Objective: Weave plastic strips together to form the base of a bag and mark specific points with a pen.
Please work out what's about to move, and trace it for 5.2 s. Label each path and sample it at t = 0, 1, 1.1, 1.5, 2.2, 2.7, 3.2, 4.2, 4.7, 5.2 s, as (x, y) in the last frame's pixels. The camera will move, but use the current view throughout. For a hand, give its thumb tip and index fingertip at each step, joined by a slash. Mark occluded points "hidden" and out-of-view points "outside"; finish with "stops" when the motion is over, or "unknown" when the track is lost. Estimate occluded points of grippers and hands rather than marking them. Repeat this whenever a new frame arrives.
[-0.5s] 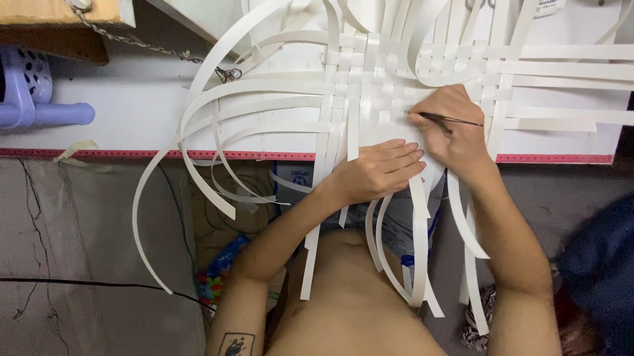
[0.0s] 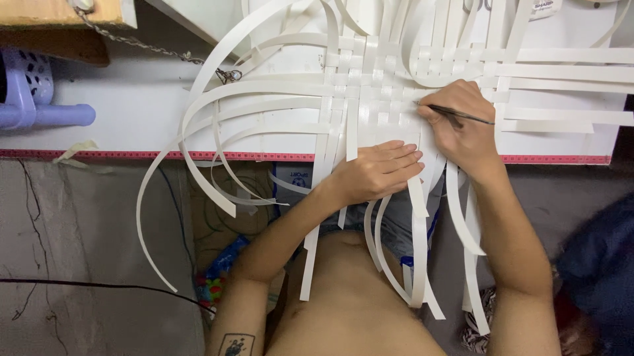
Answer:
thin black pen-like tool: (459, 114) (500, 92) (499, 97) (472, 103) (502, 91) (471, 109) (474, 132) (412, 125) (394, 117) (503, 105)
woven white plastic strip base: (401, 91) (404, 89) (403, 90) (404, 90) (405, 88) (405, 89) (405, 89) (401, 89) (404, 87) (420, 92)
right hand: (415, 104)/(419, 105) (453, 87)/(448, 92) (450, 93)/(445, 99) (439, 92)/(435, 105) (453, 91)/(449, 101) (429, 104)/(434, 110) (425, 132)/(431, 135) (368, 131)/(371, 129) (358, 122)/(360, 120) (454, 101)/(449, 102)

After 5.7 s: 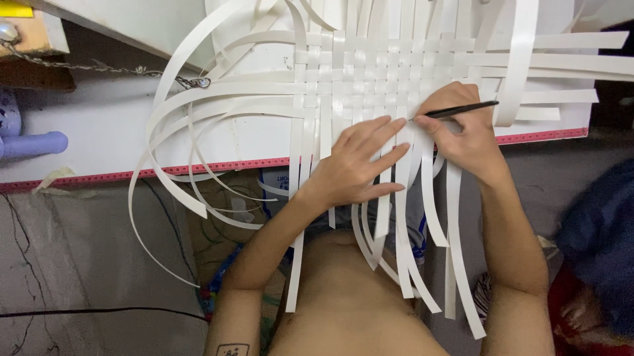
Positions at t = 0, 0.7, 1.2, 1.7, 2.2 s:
thin black pen-like tool: (458, 110) (452, 115) (448, 117) (466, 83) (444, 76)
left hand: (408, 194)/(411, 144) (400, 167)/(407, 147) (401, 168)/(407, 148) (398, 161)/(403, 149) (398, 165)/(400, 154)
right hand: (412, 115)/(415, 115) (408, 115)/(413, 118) (407, 114)/(414, 115) (424, 78)/(421, 80) (407, 70)/(403, 80)

